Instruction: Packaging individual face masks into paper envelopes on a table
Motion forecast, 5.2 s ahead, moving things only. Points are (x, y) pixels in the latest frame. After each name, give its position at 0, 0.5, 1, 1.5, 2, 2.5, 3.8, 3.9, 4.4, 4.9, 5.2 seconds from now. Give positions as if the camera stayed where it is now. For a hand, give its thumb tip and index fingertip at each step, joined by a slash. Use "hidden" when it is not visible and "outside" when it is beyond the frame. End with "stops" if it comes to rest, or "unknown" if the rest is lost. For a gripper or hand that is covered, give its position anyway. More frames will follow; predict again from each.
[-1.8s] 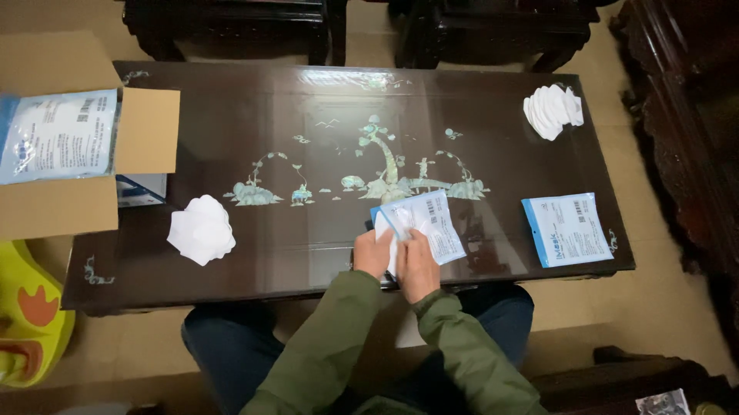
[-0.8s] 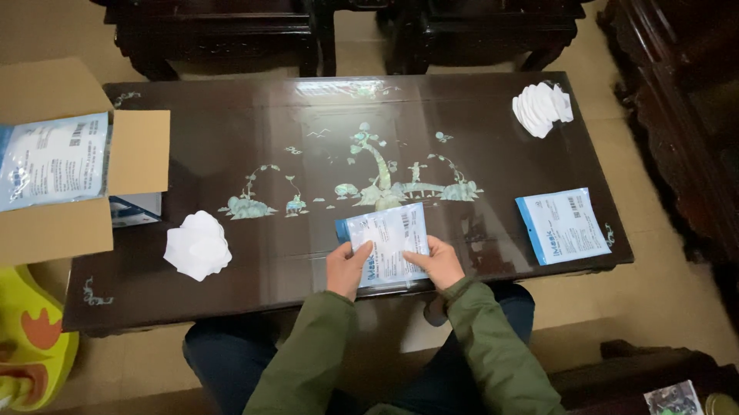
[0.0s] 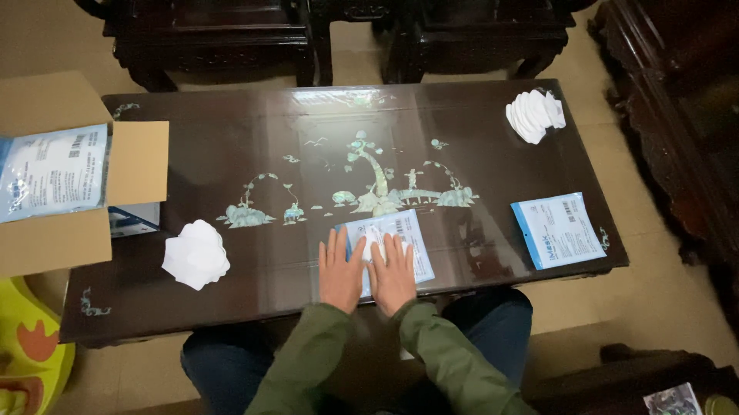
blue and white mask pouch: (385, 250) (441, 223) (454, 221) stops
white folded face mask: hidden hidden hidden (202, 247) (273, 248) (352, 275) (357, 272) (360, 270) (358, 275) (335, 259) (343, 261)
left hand: (363, 261)/(363, 239) (327, 257)/(318, 238) (328, 257)/(319, 241) (204, 250)/(179, 246) (273, 250)/(253, 233) (343, 254)/(349, 249) (343, 256)/(336, 248) (347, 258)/(333, 253) (351, 268)/(347, 263) (338, 246)/(336, 256) (346, 249)/(344, 257)
right hand: (367, 263)/(372, 244) (425, 233)/(429, 215) (394, 249)/(393, 227) (362, 260)/(361, 239) (368, 247)/(368, 230) (363, 265)/(356, 258) (367, 253)/(377, 252) (367, 252)/(379, 252) (366, 265)/(366, 260) (407, 226)/(414, 223) (427, 231)/(437, 229)

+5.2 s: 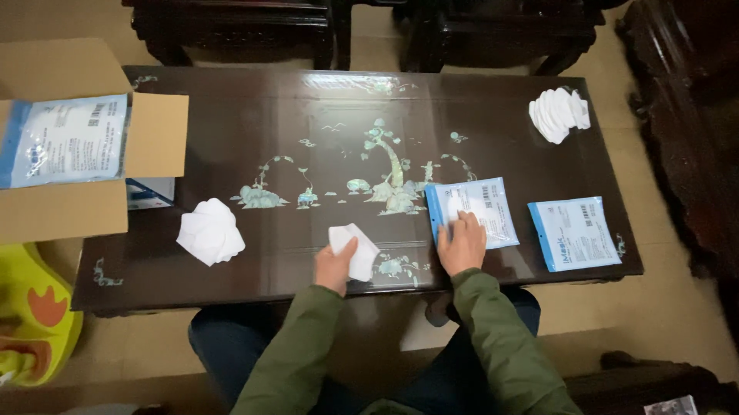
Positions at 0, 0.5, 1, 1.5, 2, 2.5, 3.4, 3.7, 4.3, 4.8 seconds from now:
blue and white mask pouch: (471, 216) (428, 227) (419, 230) (394, 248) (390, 248) (393, 245) (479, 219) stops
white folded face mask: (356, 250) (390, 252) (398, 241) hidden hidden hidden hidden hidden hidden hidden
white folded face mask: hidden hidden hidden hidden hidden hidden hidden hidden (214, 227) (353, 266)
left hand: (360, 238)/(357, 246) (391, 244)/(389, 244) (394, 216)/(403, 235) (382, 249)/(369, 250) (379, 245)/(376, 250) (379, 249)/(376, 252) (330, 241)/(311, 222) (282, 223)/(272, 217) (207, 233)/(193, 227) (357, 249)/(356, 220)
right hand: (441, 226)/(452, 225) (416, 244)/(419, 241) (402, 256)/(405, 260) (423, 241)/(429, 224) (410, 255)/(420, 236) (407, 244)/(426, 221) (420, 237)/(424, 215) (374, 252)/(383, 228) (375, 251)/(384, 229) (368, 261)/(366, 241)

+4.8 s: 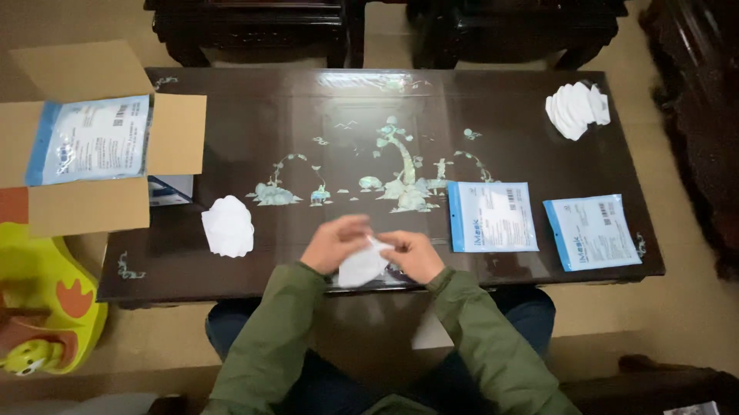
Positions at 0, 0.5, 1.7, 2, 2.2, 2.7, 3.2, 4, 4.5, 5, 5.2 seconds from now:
blue and white mask pouch: (492, 217) (492, 217) (492, 217) (492, 217) (492, 217) (453, 222) (440, 225) (405, 238) (408, 242) (404, 243) (402, 240)
white folded face mask: (364, 263) (368, 256) (375, 257) (370, 244) (354, 239) (391, 246) (408, 246) hidden hidden hidden hidden
left hand: (367, 246)/(367, 217) (363, 236)/(357, 224) (374, 252)/(372, 245) (372, 236)/(371, 233) (359, 227)/(355, 234) (394, 236)/(390, 240) (406, 242)/(402, 248) (402, 234)/(403, 230) (390, 241)/(385, 244) (394, 238)/(389, 243) (399, 237)/(397, 245)
right hand: (379, 257)/(377, 239) (388, 249)/(390, 243) (383, 252)/(384, 246) (382, 244)/(384, 245) (444, 212)/(455, 205) (430, 236)/(436, 239) (428, 238)/(434, 239) (431, 245)/(440, 240) (422, 245)/(430, 235) (413, 249)/(426, 238) (419, 238)/(437, 214)

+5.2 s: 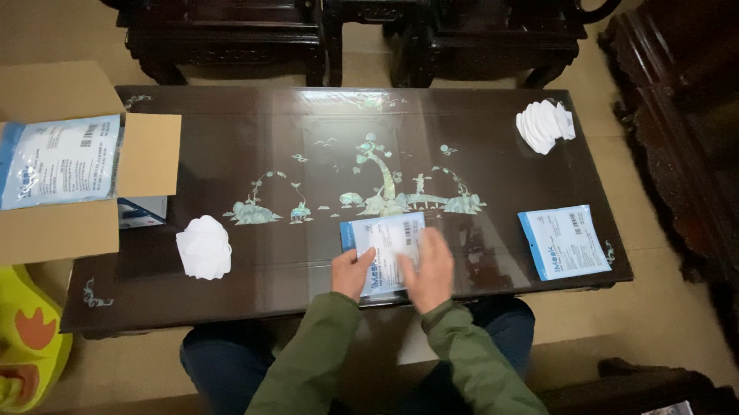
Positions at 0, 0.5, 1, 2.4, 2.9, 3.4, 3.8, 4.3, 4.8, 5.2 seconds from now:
blue and white mask pouch: (385, 254) (449, 231) (472, 228) (472, 228) (472, 228) (472, 228) (472, 228) (472, 228) (474, 228) (422, 236)
white folded face mask: hidden hidden hidden (349, 281) (364, 266) (365, 267) (365, 267) (361, 264) (348, 264) (374, 265)
left hand: (382, 251)/(380, 259) (328, 249)/(309, 231) (327, 249)/(309, 233) (344, 272)/(344, 257) (351, 255)/(346, 243) (357, 253)/(349, 250) (356, 261)/(345, 253) (359, 250)/(354, 238) (355, 252)/(350, 255) (379, 252)/(376, 255)
right hand: (402, 252)/(419, 227) (438, 240)/(444, 220) (399, 246)/(404, 227) (369, 269)/(351, 259) (373, 245)/(374, 250) (367, 245)/(370, 251) (372, 255)/(382, 255) (375, 259)/(374, 256) (438, 238)/(460, 228) (400, 261)/(406, 263)

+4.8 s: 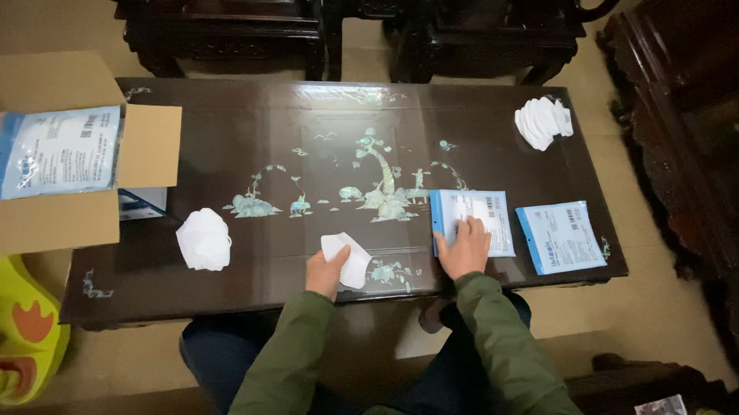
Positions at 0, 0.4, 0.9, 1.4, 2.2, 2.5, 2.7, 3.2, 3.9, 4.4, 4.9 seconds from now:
blue and white mask pouch: (472, 224) (421, 231) (413, 233) (391, 239) (379, 253) (381, 250) (386, 254) (455, 225) (470, 222) stops
white folded face mask: (348, 258) (374, 259) (383, 253) hidden hidden hidden hidden hidden hidden hidden hidden
white folded face mask: hidden hidden hidden hidden hidden hidden hidden hidden hidden (212, 236) (302, 249)
left hand: (354, 247)/(349, 250) (378, 247)/(376, 250) (391, 249)/(386, 250) (384, 238)/(386, 238) (365, 258)/(358, 258) (367, 251)/(358, 250) (365, 257)/(358, 230) (322, 254)/(310, 231) (315, 244)/(305, 233) (220, 246)/(195, 245) (286, 253)/(282, 243)
right hand: (437, 233)/(458, 224) (399, 256)/(405, 258) (400, 256)/(406, 257) (373, 275)/(384, 279) (396, 259)/(407, 242) (382, 250)/(397, 225) (371, 262)/(374, 241) (444, 231)/(443, 214) (369, 255)/(373, 233) (370, 253)/(374, 234) (367, 252)/(374, 223)

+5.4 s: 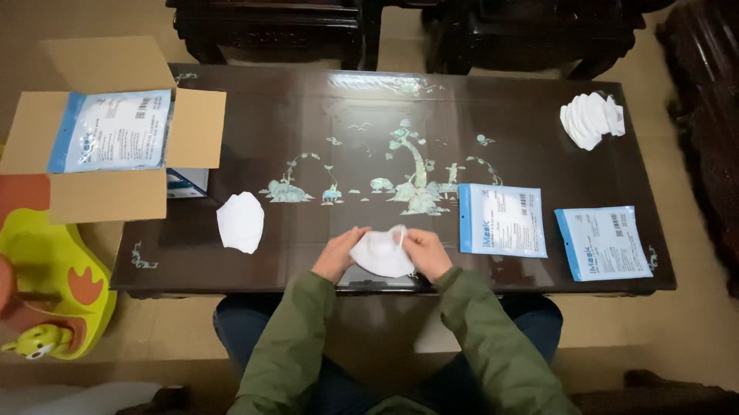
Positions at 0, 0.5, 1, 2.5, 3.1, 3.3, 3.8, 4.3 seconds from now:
blue and white mask pouch: (501, 220) (501, 220) (501, 220) (440, 229) (432, 236) (422, 238) (410, 248) (405, 247)
white folded face mask: (382, 252) (386, 256) (386, 260) (400, 257) (412, 246) hidden hidden hidden
left hand: (365, 252)/(366, 227) (375, 246)/(364, 229) (383, 253)/(377, 238) (404, 247)/(400, 247) (409, 218)/(419, 238) (423, 236)/(421, 235) (406, 244)/(393, 244) (394, 248)/(388, 250)
right hand: (398, 238)/(397, 246) (392, 242)/(398, 239) (390, 254)/(394, 237) (428, 247)/(434, 243) (413, 261)/(420, 266) (403, 268)/(409, 271) (432, 252)/(436, 239) (421, 258)/(431, 248)

